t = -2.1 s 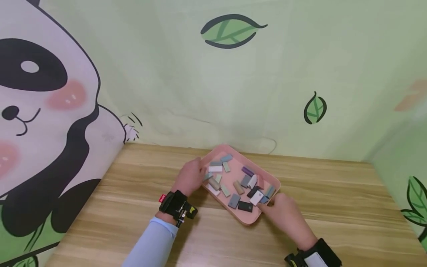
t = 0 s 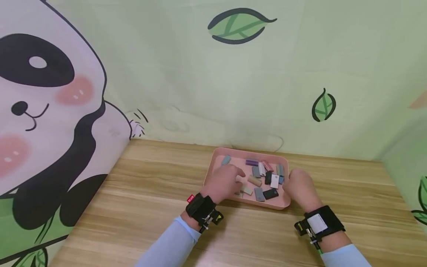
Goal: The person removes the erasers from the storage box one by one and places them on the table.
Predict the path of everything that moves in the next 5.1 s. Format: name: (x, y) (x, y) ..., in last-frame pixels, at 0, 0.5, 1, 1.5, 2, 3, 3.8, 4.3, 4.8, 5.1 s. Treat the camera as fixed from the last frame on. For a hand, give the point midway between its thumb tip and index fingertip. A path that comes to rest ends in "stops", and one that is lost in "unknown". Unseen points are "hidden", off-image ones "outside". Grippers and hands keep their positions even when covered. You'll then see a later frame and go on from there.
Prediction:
pale green eraser: (247, 191) (249, 184) (251, 180) (252, 177) (205, 145) hidden hidden (200, 164) stops
left hand: (238, 176) (249, 185) (253, 187) (246, 174) (206, 144) (199, 160) (206, 149) (230, 162) (246, 177) (244, 183)

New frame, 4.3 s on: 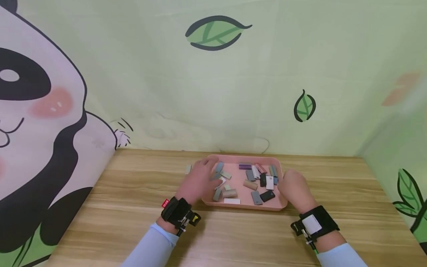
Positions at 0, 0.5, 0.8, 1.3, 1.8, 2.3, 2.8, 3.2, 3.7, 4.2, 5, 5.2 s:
gray-brown eraser: (230, 193) (230, 193) (230, 193) hidden hidden hidden (188, 153) (179, 160) (178, 164) (177, 165) hidden hidden
left hand: (218, 166) (234, 180) (233, 186) (232, 189) (230, 184) (216, 165) (191, 151) (183, 157) (180, 160) (179, 162) (189, 156) (199, 155)

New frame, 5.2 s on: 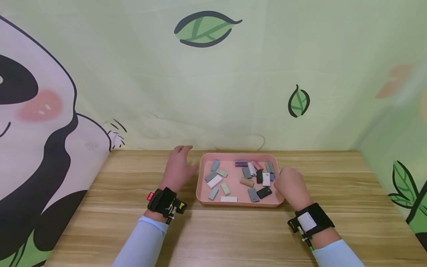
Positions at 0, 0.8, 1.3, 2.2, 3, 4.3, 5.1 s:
pale green eraser: (225, 188) (225, 188) (228, 192) (227, 192) (225, 181) (161, 162) (164, 166)
left hand: (194, 154) (224, 178) (229, 187) (226, 186) (222, 175) (164, 159) (166, 163)

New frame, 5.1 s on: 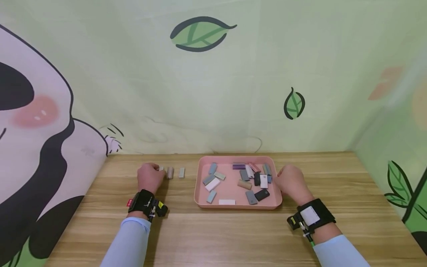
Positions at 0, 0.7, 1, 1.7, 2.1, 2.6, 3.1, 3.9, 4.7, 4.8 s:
white eraser: (227, 202) (227, 202) (227, 202) (227, 202) (227, 202) (227, 202) (231, 200) (231, 198) (184, 157) (176, 156)
left hand: (164, 166) (178, 154) (193, 156) (223, 179) (225, 183) (227, 187) (226, 192) (228, 191) (184, 156) (176, 156)

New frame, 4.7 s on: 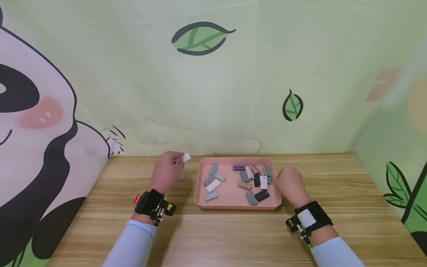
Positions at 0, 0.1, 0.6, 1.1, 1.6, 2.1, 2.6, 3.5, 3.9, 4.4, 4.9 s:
white eraser: (185, 158) (177, 157) (153, 164) (152, 170) (152, 172) stops
left hand: (185, 157) (177, 157) (157, 163) (156, 170) (154, 171) (164, 156) (199, 166) (216, 186) (216, 190) stops

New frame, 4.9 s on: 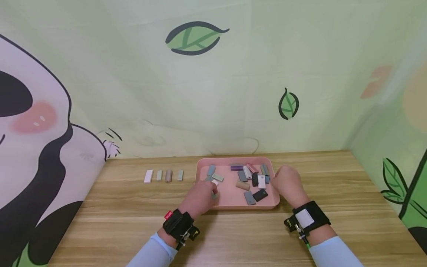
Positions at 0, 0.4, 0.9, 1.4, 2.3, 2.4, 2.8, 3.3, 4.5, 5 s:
light blue eraser: (215, 196) (215, 195) (191, 165) (158, 155) (139, 174) (139, 174) (139, 175) hidden (138, 178) (138, 178)
left hand: (215, 191) (215, 190) (192, 162) (161, 153) (143, 170) (143, 170) (143, 172) (142, 166) (229, 173) (242, 183)

